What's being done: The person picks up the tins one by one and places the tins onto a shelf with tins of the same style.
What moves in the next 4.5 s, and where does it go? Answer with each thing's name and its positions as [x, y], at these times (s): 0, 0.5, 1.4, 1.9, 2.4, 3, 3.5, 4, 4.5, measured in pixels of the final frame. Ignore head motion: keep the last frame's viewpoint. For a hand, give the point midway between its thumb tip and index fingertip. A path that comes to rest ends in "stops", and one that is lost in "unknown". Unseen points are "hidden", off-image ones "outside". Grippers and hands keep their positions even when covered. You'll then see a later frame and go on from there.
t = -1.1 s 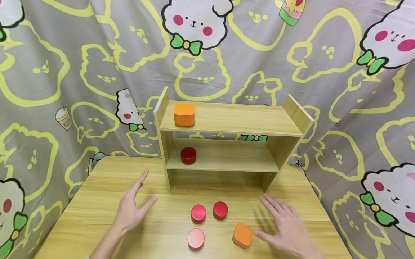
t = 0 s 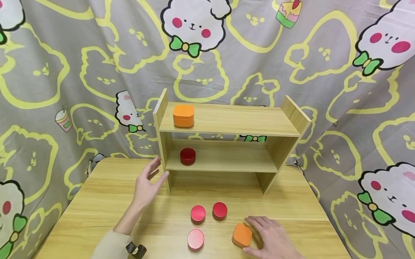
orange square tin: [242, 235] [242, 235] [241, 235] [238, 235] [237, 234] [235, 222] [234, 209] [232, 193] [229, 176]
right hand: [245, 236] [246, 238] [243, 240] [240, 239] [239, 237] [238, 225] [237, 212] [235, 195] [230, 179]

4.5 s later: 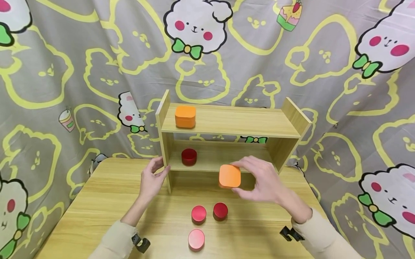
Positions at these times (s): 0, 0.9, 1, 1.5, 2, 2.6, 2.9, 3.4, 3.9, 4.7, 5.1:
orange square tin: [230, 176] [223, 142] [223, 139] [217, 129] [214, 124] [213, 121] [211, 120] stops
right hand: [231, 179] [226, 143] [226, 141] [220, 129] [218, 121] [215, 118] [214, 117] [214, 115] [224, 124] [238, 146] [238, 162]

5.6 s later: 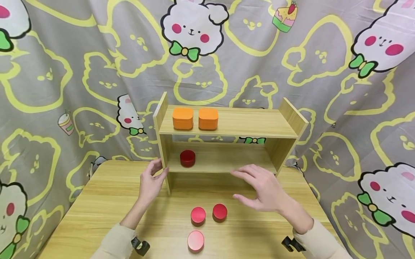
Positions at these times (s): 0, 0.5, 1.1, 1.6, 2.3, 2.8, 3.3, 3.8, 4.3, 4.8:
red round tin: [220, 212] [220, 212] [220, 212] [220, 212] [220, 212] [219, 213] [218, 213] [217, 212] [218, 207] [217, 200]
right hand: [232, 185] [227, 203] [226, 213] [225, 213] [221, 213] [220, 215] [219, 216] [219, 214] [219, 209] [218, 202]

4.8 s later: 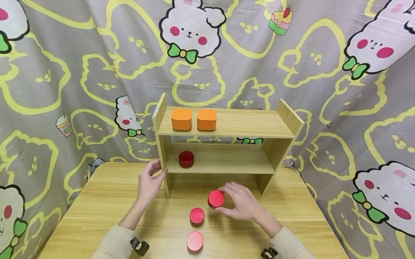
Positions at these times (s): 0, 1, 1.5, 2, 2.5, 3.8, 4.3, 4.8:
red round tin: [216, 199] [214, 180] [211, 172] [208, 167] [206, 165] [204, 160] stops
right hand: [217, 202] [215, 183] [212, 175] [208, 171] [207, 168] [205, 162] [211, 167] [214, 180]

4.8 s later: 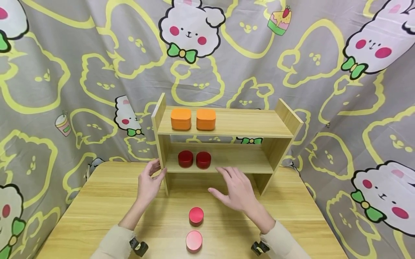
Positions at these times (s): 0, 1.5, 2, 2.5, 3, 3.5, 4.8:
red round tin: [196, 216] [196, 216] [196, 216] [196, 216] [196, 216] [196, 216] [208, 214]
right hand: [213, 179] [203, 216] [200, 216] [198, 215] [196, 217] [195, 218] [208, 216]

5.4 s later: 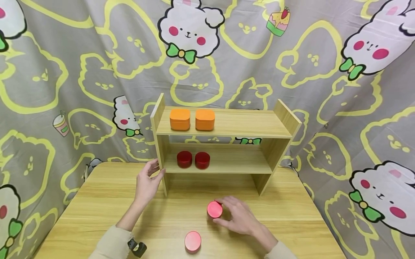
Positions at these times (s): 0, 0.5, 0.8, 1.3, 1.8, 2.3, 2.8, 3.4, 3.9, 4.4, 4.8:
red round tin: [215, 210] [219, 205] [222, 200] [226, 192] [227, 182] [224, 174] [223, 169] [221, 165] [221, 162] stops
right hand: [214, 212] [219, 207] [222, 203] [227, 194] [228, 184] [224, 177] [223, 171] [222, 167] [221, 163] [221, 162] [224, 165]

